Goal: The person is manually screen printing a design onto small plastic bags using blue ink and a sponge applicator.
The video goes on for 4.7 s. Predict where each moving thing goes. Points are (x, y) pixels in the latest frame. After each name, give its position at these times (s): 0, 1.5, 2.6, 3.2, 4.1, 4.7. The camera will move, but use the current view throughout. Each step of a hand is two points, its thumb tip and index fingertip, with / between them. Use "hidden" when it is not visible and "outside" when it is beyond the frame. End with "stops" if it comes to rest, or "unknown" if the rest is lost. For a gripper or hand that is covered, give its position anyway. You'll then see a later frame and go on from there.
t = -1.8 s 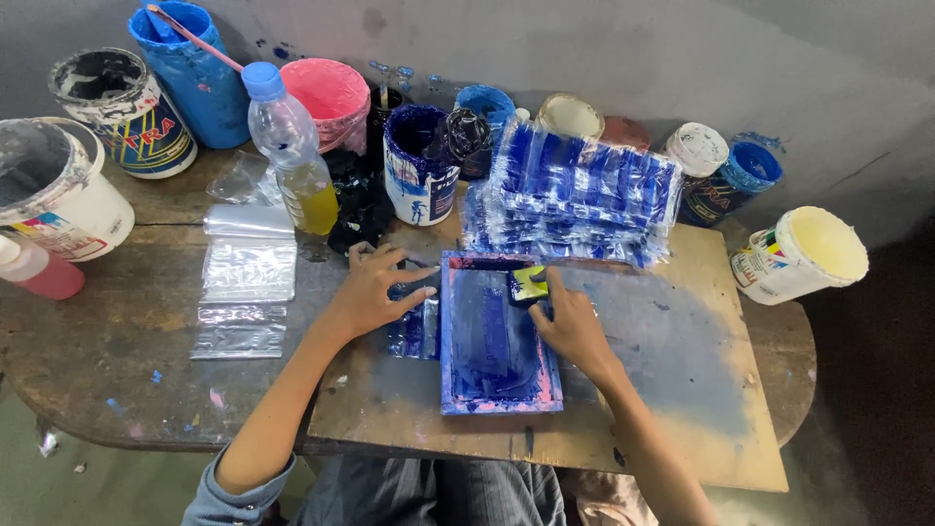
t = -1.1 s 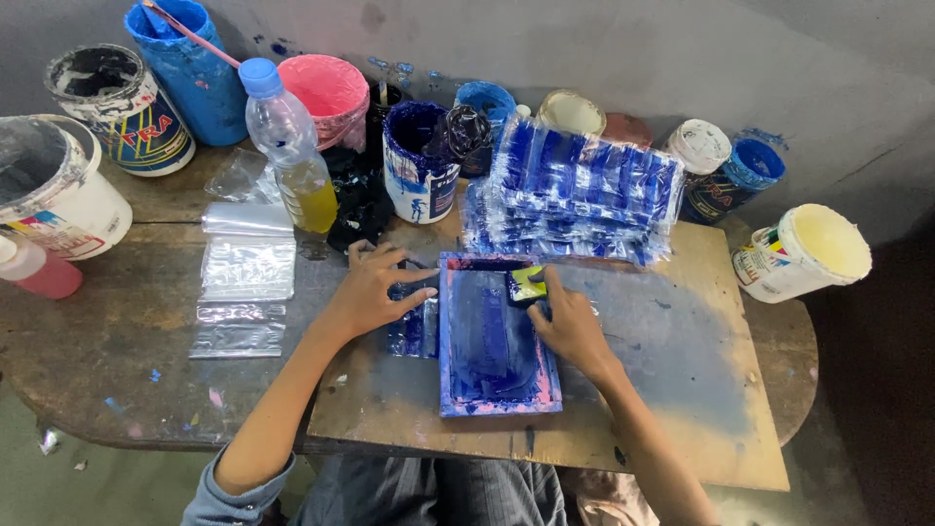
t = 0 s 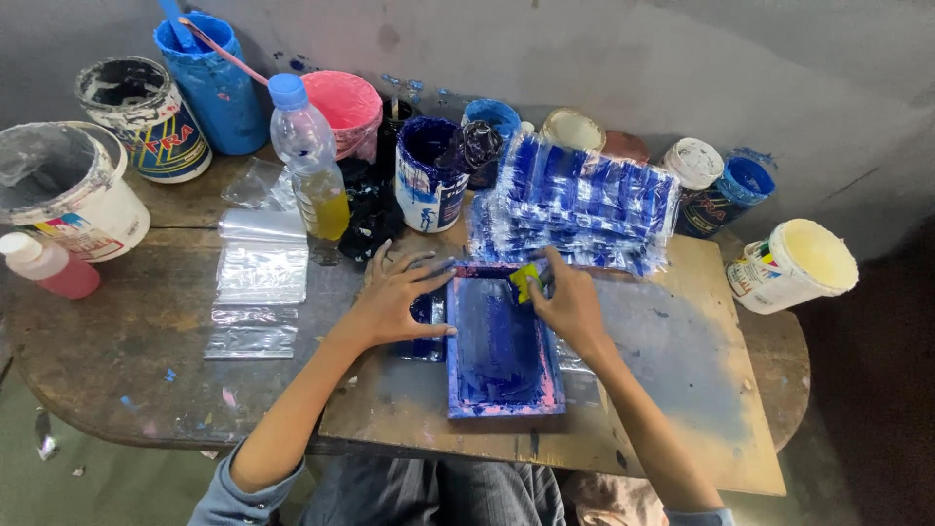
small yellow sponge applicator: (527, 281) (501, 337) (514, 369) (510, 363) (503, 321) (501, 284)
right hand: (527, 285)/(535, 259) (519, 344)/(507, 341) (538, 368)/(525, 361) (514, 362)/(511, 350) (506, 319)/(506, 306) (502, 281)/(505, 271)

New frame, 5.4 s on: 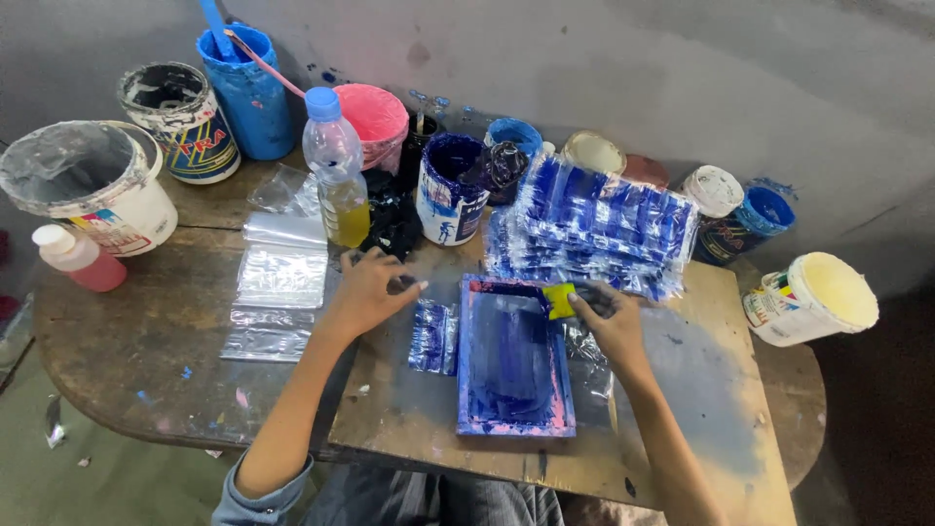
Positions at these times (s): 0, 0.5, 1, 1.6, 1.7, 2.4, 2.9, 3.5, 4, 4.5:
left hand: (421, 283)/(412, 283) (438, 298)/(427, 288) (440, 304)/(426, 268) (443, 304)/(425, 261) (440, 303)/(422, 260) (438, 306)/(421, 260) (437, 305)/(417, 258) stops
right hand: (568, 295)/(573, 285) (556, 303)/(562, 293) (555, 313)/(567, 288) (556, 340)/(552, 294) (555, 339)/(553, 294) (552, 344)/(560, 294) stops

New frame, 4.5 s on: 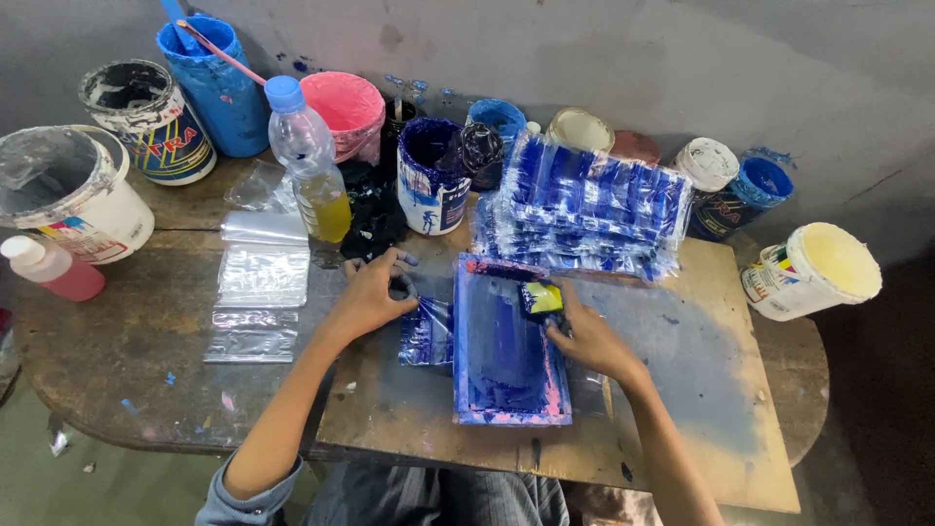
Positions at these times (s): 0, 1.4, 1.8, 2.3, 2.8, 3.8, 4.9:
blue screen printing frame: (510, 340) (537, 328) (572, 298) (529, 337) (512, 350) stops
small yellow sponge applicator: (542, 298) (566, 285) (616, 264) (562, 290) (542, 301) stops
left hand: (421, 301)/(397, 253) (419, 298)/(412, 289) (396, 298)/(391, 296) (401, 278)/(399, 276) (412, 275)/(413, 273) (417, 287)/(413, 280) (459, 346)/(458, 281)
right hand: (540, 334)/(555, 282) (569, 312)/(575, 260) (623, 293)/(627, 244) (561, 320)/(563, 269) (550, 332)/(551, 284) (548, 334)/(554, 286) (539, 313)/(541, 293)

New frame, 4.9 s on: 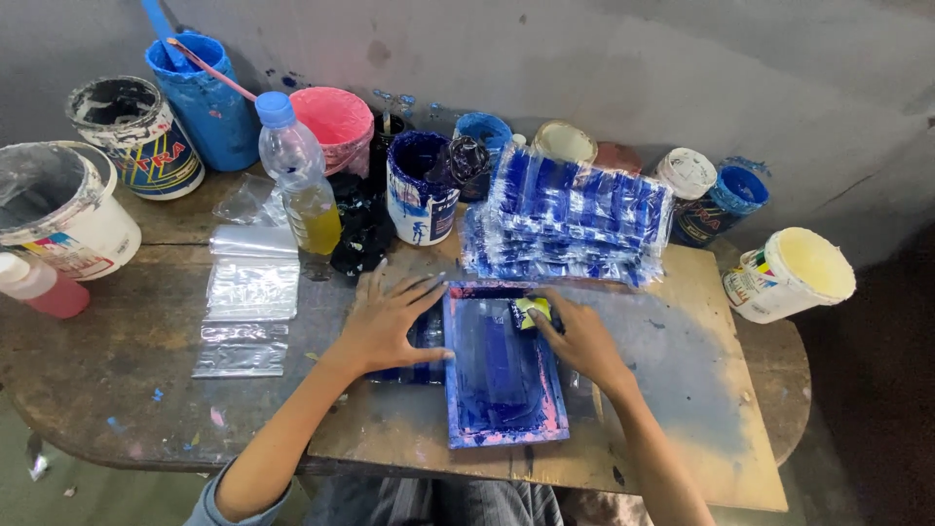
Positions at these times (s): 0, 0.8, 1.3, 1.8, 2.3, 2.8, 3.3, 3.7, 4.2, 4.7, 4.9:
small yellow sponge applicator: (532, 311) (528, 295) (515, 295) (515, 295) (512, 311) (511, 357) (495, 391) (497, 302) (488, 314) (492, 356) (498, 374)
right hand: (529, 320)/(531, 301) (537, 296)/(539, 287) (529, 299)/(528, 294) (530, 298)/(529, 295) (534, 316)/(524, 314) (532, 373)/(520, 362) (508, 409)/(504, 384) (512, 307)/(511, 304) (506, 321)/(496, 317) (520, 365)/(505, 360) (531, 389)/(507, 367)

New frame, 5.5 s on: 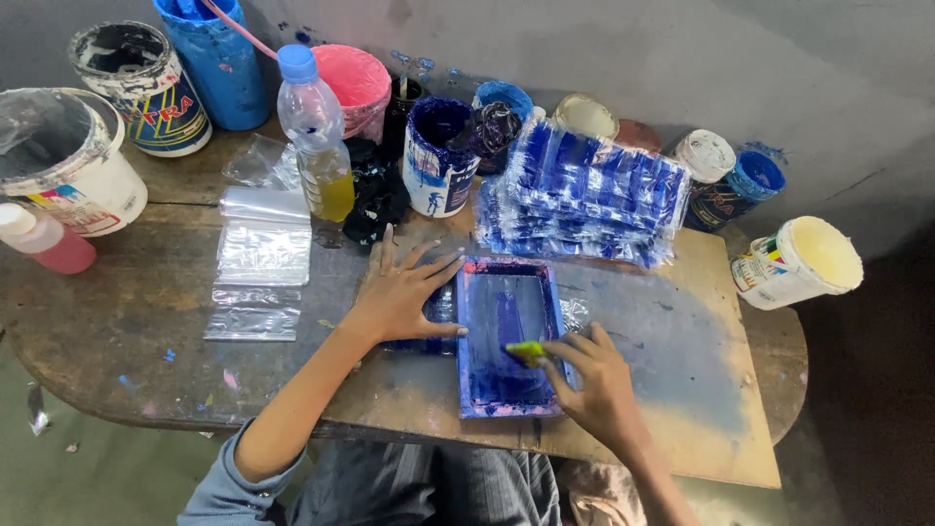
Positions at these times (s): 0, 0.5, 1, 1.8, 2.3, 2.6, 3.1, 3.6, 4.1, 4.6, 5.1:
small yellow sponge applicator: (526, 352) (494, 365) (524, 356) (521, 358) (512, 299) (519, 271) (548, 281) (543, 288) stops
left hand: (466, 337)/(464, 254) (465, 336)/(463, 255) (464, 338)/(463, 255) (465, 331)/(465, 261) (466, 330)/(464, 261) (468, 329)/(466, 260) (417, 257)/(409, 256) (435, 284)/(418, 279) (438, 282)/(422, 275) (432, 277)/(421, 275) (442, 284)/(426, 250)
right hand: (539, 364)/(537, 347) (490, 365)/(503, 339) (523, 357)/(532, 332) (525, 359)/(524, 343) (515, 298)/(516, 286) (520, 273)/(525, 261) (559, 277)/(563, 263) (548, 286)/(561, 271) (552, 299)/(556, 263) (553, 322)/(551, 274) (550, 323)/(551, 274)

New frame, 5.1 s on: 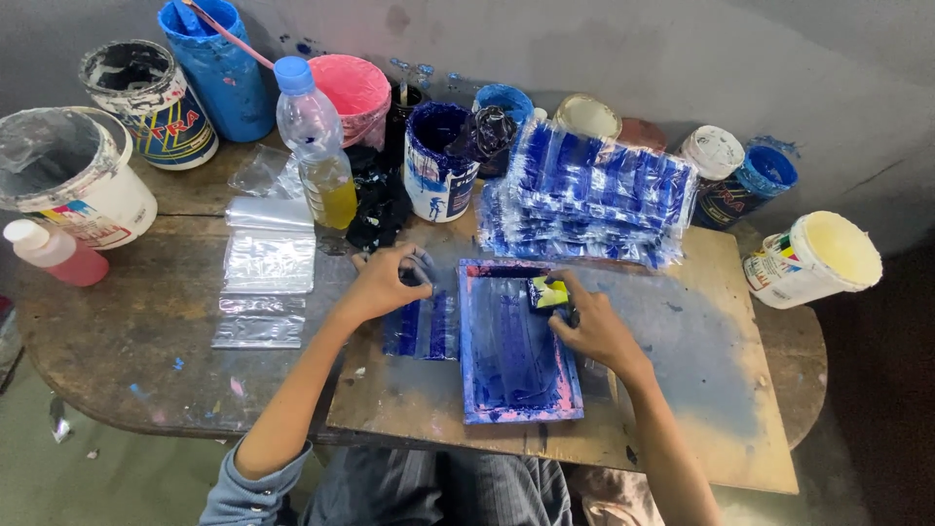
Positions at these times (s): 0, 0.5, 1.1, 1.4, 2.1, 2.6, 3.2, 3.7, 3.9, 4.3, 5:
blue screen printing frame: (519, 342) (520, 339) (522, 336) (522, 334) (524, 332) (527, 342) (630, 300) (545, 325) (531, 331) stops
small yellow sponge applicator: (548, 292) (550, 291) (552, 291) (552, 290) (554, 290) (555, 291) (678, 262) (581, 279) (567, 284) (562, 285) (559, 286)
clear plastic bag with blue stripes: (421, 324) (423, 322) (425, 322) (425, 321) (426, 321) (429, 323) (443, 324) (424, 317) stops
left hand: (443, 291)/(427, 256) (434, 289)/(423, 260) (429, 288)/(428, 269) (435, 289)/(421, 258) (430, 287)/(425, 266) (438, 286)/(425, 265) (419, 277)/(418, 277) (423, 256)/(423, 257) (424, 248)/(422, 251) stops
right hand: (553, 328)/(554, 278) (554, 323)/(567, 275) (558, 318)/(565, 276) (559, 317)/(568, 273) (561, 314)/(572, 276) (559, 318)/(576, 275) (674, 293)/(680, 255) (582, 306)/(594, 261) (561, 317)/(573, 273) (560, 317)/(569, 277) (558, 320)/(568, 282)

